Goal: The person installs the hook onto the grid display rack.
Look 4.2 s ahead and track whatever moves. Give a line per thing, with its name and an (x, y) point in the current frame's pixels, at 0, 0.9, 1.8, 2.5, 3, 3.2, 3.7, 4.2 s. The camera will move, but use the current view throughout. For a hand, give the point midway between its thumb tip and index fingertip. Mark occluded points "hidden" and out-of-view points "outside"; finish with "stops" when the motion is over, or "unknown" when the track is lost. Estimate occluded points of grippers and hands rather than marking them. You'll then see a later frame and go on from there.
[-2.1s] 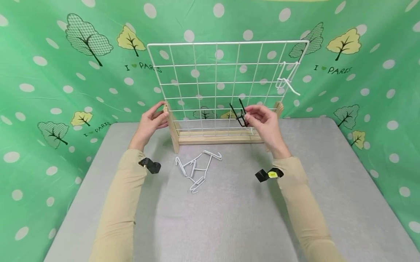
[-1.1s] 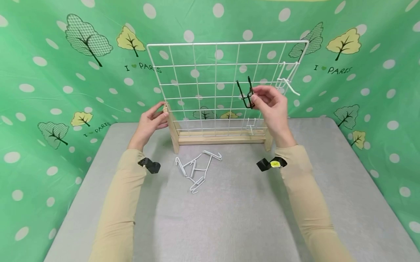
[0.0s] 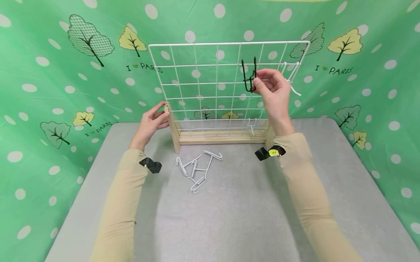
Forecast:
right hand: (254, 75) (251, 78) (247, 91) (234, 112) (227, 126) (224, 130) (220, 139) (216, 147)

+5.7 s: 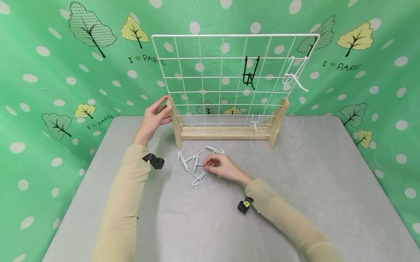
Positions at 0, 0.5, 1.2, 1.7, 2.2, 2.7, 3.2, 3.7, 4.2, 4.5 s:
small white wire hook: (198, 179) (198, 179) (193, 184) (189, 186) (190, 186) (193, 182) (199, 177) (203, 168) (205, 162) (208, 156)
right hand: (201, 169) (199, 173) (191, 181) (187, 181) (185, 180) (191, 175) (198, 173) (203, 165) (206, 159) (209, 153)

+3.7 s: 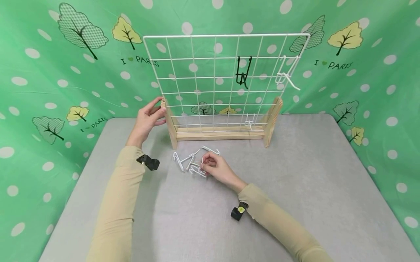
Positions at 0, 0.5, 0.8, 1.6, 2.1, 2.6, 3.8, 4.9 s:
small white wire hook: (198, 169) (200, 162) (203, 156) (211, 147) (217, 141) (223, 133) (223, 119) (221, 118)
right hand: (198, 166) (201, 159) (204, 153) (212, 143) (219, 136) (225, 131) (225, 118) (222, 115)

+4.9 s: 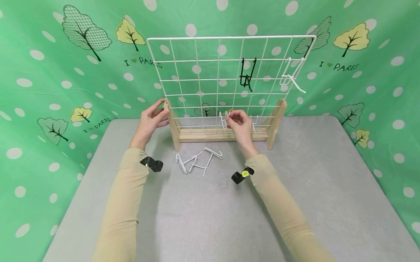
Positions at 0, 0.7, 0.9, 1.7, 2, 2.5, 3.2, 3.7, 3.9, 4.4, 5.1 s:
right hand: (225, 117) (224, 120) (222, 123) (221, 132) (221, 138) (219, 145) (214, 153) (210, 159) (211, 157) (212, 159) (215, 159)

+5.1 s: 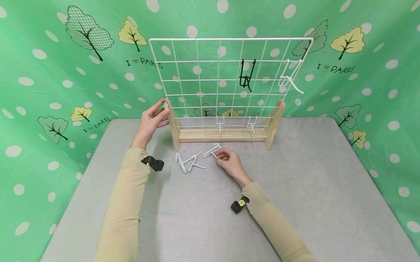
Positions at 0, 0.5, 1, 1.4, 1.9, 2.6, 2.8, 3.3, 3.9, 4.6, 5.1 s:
large white wire hook: (213, 153) (214, 151) (216, 144) (215, 150) (213, 147) (214, 142) (215, 140) (216, 133) (215, 125) (216, 115) (215, 109)
right hand: (214, 158) (217, 154) (221, 148) (218, 149) (217, 148) (218, 144) (218, 142) (219, 134) (220, 126) (220, 116) (220, 109)

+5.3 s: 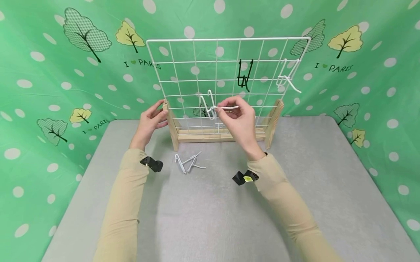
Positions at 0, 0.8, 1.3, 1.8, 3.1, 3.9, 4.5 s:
large white wire hook: (212, 107) (210, 96) (210, 86) (212, 78) (207, 72) (209, 74) (208, 76)
right hand: (217, 108) (215, 94) (214, 84) (215, 76) (209, 68) (206, 75) (204, 92)

